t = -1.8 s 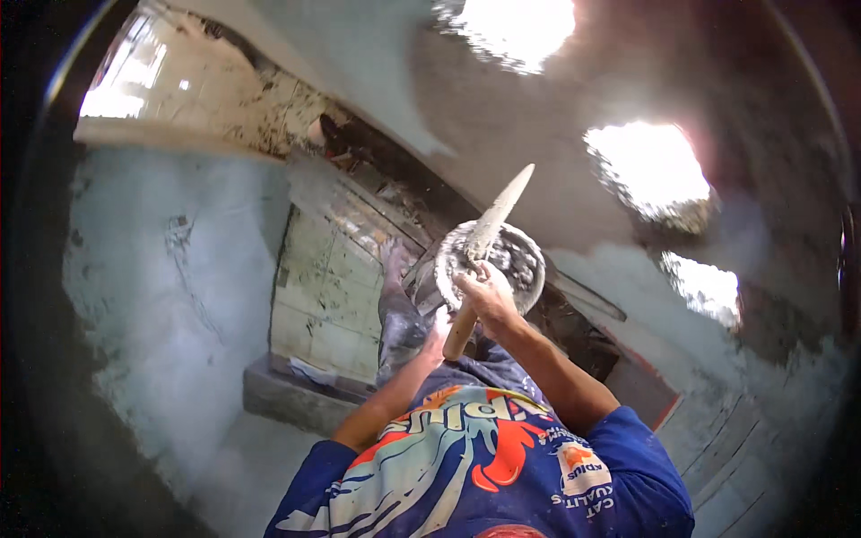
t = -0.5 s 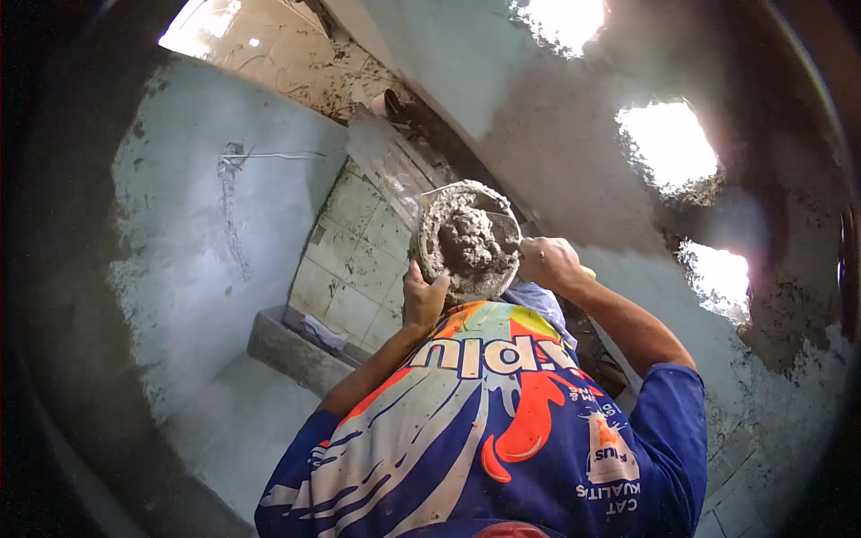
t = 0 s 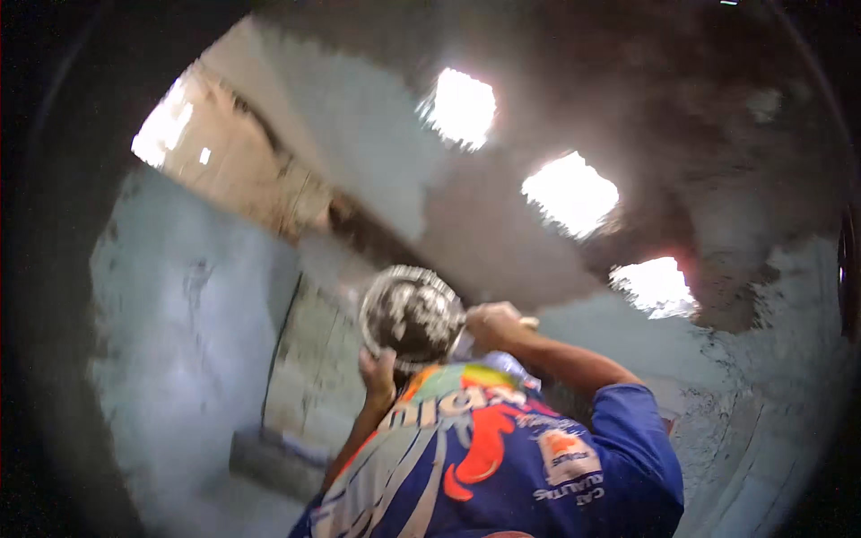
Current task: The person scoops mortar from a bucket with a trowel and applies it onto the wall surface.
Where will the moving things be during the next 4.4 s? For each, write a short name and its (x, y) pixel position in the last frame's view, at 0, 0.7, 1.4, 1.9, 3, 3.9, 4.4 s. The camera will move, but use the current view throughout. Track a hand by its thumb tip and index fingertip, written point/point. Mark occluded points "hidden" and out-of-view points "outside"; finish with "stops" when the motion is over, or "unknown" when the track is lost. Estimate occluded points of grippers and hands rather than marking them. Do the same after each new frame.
small mortar bucket: (412, 316) (392, 313) (437, 325) (423, 323) (409, 308) (438, 283) (449, 294)
wooden-handled trowel: (451, 320) (608, 228) (481, 316) (483, 319) (432, 326) (790, 449) (690, 345)
left hand: (391, 351)/(381, 334) (375, 338)/(363, 335) (408, 351)/(399, 337) (397, 347)/(387, 338) (380, 331)/(372, 323) (413, 284)/(403, 274) (434, 285)/(431, 276)
right hand: (476, 331)/(479, 331) (546, 301)/(541, 306) (501, 323)/(504, 322) (511, 349)/(513, 345) (442, 350)/(446, 348) (757, 426)/(766, 424) (668, 351)/(678, 351)

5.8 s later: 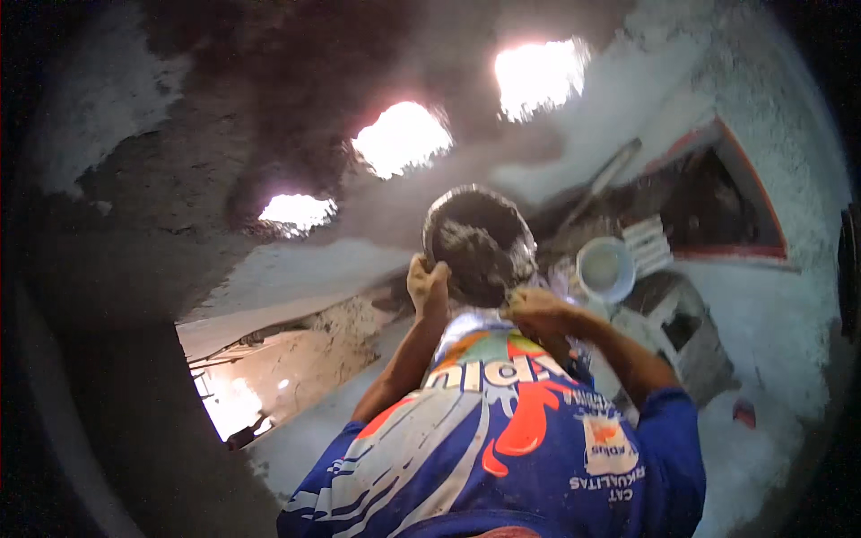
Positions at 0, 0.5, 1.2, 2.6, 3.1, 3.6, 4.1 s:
small mortar bucket: (479, 246) (441, 276) (412, 306) (484, 232) (453, 241) (407, 296) (437, 292)
wooden-handled trowel: (492, 272) (651, 119) (570, 184) (499, 284) (532, 242) (813, 281) (470, 252)
left hand: (445, 267)/(438, 259) (416, 287)/(411, 282) (389, 317)/(385, 310) (454, 235)/(445, 241) (426, 251)/(421, 255) (385, 303)/(381, 306) (409, 300)/(403, 302)
right hand: (504, 320)/(520, 316) (624, 230)/(599, 177) (555, 243)/(558, 229) (503, 325)/(504, 328) (555, 285)/(537, 291) (740, 143)/(740, 138) (499, 304)/(500, 299)

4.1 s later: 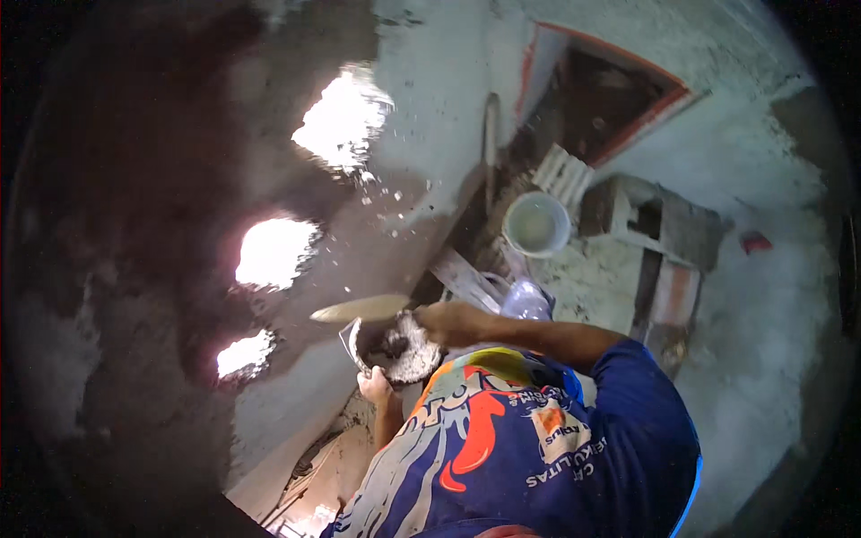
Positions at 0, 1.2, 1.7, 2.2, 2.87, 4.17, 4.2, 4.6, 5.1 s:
small mortar bucket: (396, 347) (472, 210) (463, 225) (433, 323) (426, 353) (415, 355) (417, 355) (420, 362) (416, 364)
wooden-handled trowel: (379, 308) (547, 239) (521, 235) (452, 315) (422, 349) (401, 352) (396, 349) (436, 349) (397, 333)
left hand: (377, 368)/(374, 372) (457, 207)/(450, 201) (445, 239)/(444, 235) (429, 352)/(420, 344) (438, 385)/(433, 382) stops
right hand: (430, 334)/(431, 328) (558, 257)/(562, 257) (538, 254)/(541, 250) (482, 304)/(482, 303) (442, 337)/(442, 332) (413, 338)/(415, 333) (407, 331)/(408, 326) (452, 348)/(453, 339) (405, 318)/(403, 316)

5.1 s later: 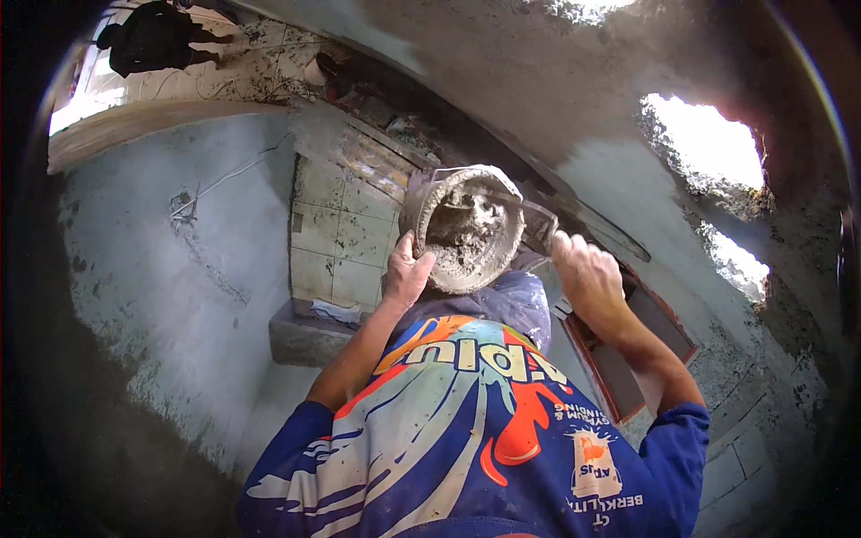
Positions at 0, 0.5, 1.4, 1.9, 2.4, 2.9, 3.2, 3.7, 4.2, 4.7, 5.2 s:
small mortar bucket: (464, 229) (473, 230) (496, 297) (463, 279) (461, 269) (575, 317) (600, 349) (540, 315) (403, 328) (394, 341) (395, 312)
wooden-handled trowel: (527, 223) (510, 239) (521, 299) (496, 350) hidden (631, 304) (590, 300) (567, 325) outside hidden hidden
left hand: (430, 257)/(429, 243) (436, 260)/(432, 250) (462, 332)/(444, 312) (434, 316)/(419, 306) (430, 309)/(421, 308) (553, 316)/(549, 293) (592, 349)/(585, 350) (483, 349)/(469, 328) (397, 358)/(386, 357) (373, 365)/(370, 363) (391, 342)/(381, 336)
right hand: (561, 258)/(560, 249) (537, 288)/(544, 274) (562, 323)/(563, 314) (550, 359)/(547, 338) (778, 452)/(777, 434) (653, 331)/(656, 327) (602, 320)/(605, 314) (601, 350)/(608, 334) outside/(604, 500) unknown

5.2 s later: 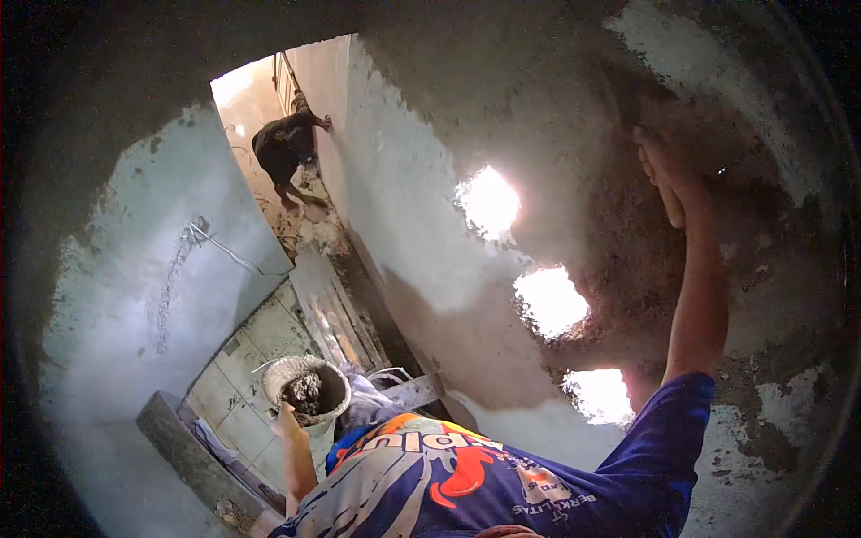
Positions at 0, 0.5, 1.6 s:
small mortar bucket: (307, 391) (304, 391) (286, 351)
wooden-handled trowel: (643, 141) (653, 177) (429, 371)
left hand: (290, 411)/(284, 405) (288, 408)/(280, 400) (265, 363)/(261, 366)
right hand: (640, 131)/(643, 146) (645, 180)/(662, 169) (439, 393)/(444, 398)

